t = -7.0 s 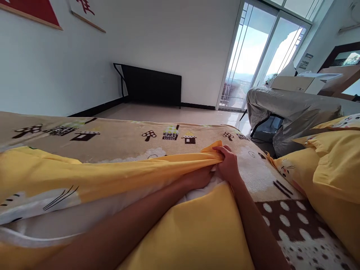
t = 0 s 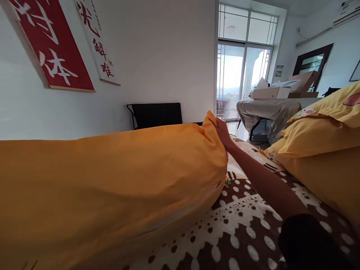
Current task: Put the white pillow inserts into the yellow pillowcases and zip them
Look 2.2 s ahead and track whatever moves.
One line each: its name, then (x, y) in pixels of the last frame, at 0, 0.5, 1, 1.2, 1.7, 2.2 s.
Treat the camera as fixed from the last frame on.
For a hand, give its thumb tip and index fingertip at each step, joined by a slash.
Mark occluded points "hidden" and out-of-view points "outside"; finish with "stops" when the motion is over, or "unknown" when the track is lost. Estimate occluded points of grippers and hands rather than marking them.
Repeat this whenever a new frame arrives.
yellow pillowcase with carrot print: (112, 191) (122, 171) (138, 185) (125, 177) (161, 178) (161, 159)
white pillow insert: (169, 219) (158, 218) (174, 210) (172, 205) (165, 191) (159, 178)
right hand: (210, 120)/(215, 126) (220, 101)/(221, 111) (216, 107)/(219, 114) (223, 108)/(225, 114) (220, 172)/(215, 165) (217, 175)/(214, 175)

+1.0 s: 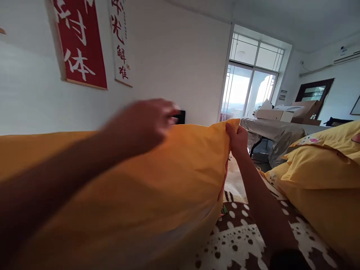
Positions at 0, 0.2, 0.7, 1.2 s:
yellow pillowcase with carrot print: (129, 199) (118, 188) (156, 193) (159, 171)
white pillow insert: (163, 236) (162, 230) (158, 211) (154, 193)
left hand: (180, 121)/(177, 111) (225, 145)/(216, 132) (229, 127)/(214, 132) (208, 96)/(196, 101)
right hand: (224, 125)/(225, 131) (231, 127)/(231, 132) (219, 194)/(214, 184) (214, 195)/(211, 195)

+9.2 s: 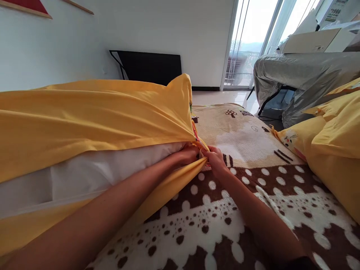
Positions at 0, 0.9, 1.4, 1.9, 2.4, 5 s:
yellow pillowcase with carrot print: (101, 135) (96, 136) (99, 136) (98, 137) (85, 140) (189, 166)
white pillow insert: (87, 174) (87, 177) (90, 176) (89, 176) (82, 181) (199, 120)
left hand: (201, 158)/(202, 157) (199, 153)/(203, 157) (199, 156)/(201, 161) (204, 157)/(207, 156) (204, 168)/(206, 153) (143, 195)/(157, 200)
right hand: (201, 151)/(201, 153) (204, 149)/(203, 153) (204, 149)/(202, 152) (204, 150)/(201, 154) (197, 152)/(193, 153) unknown

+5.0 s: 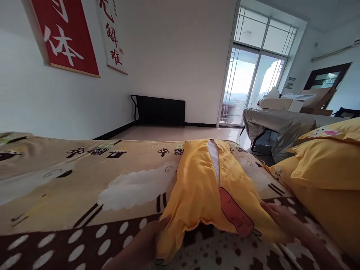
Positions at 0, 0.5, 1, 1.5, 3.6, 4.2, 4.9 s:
yellow pillowcase with carrot print: (207, 191) (196, 193) (194, 186) (199, 198) (166, 232) (168, 222) (149, 235)
white pillow insert: (214, 156) (204, 160) (201, 158) (205, 160) (149, 209) (179, 191) hidden
left hand: (175, 215)/(182, 223) (155, 198)/(153, 206) (165, 194)/(163, 199) (154, 200)/(155, 206) (124, 222)/(132, 203) (127, 232)/(127, 217) (70, 184)/(60, 191)

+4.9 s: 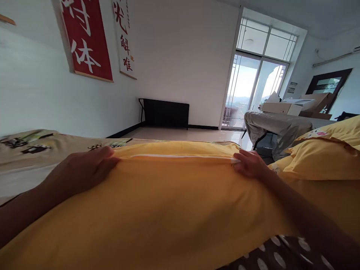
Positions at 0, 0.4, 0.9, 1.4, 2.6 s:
yellow pillowcase with carrot print: (169, 199) (178, 207) (167, 196) (164, 207) (169, 180)
left hand: (118, 160)/(110, 165) (147, 181)/(142, 188) (116, 154)/(115, 159) unknown
right hand: (232, 166)/(233, 161) (226, 169)/(226, 173) (226, 157)/(229, 162) (209, 178)/(212, 185) (206, 171)/(205, 174)

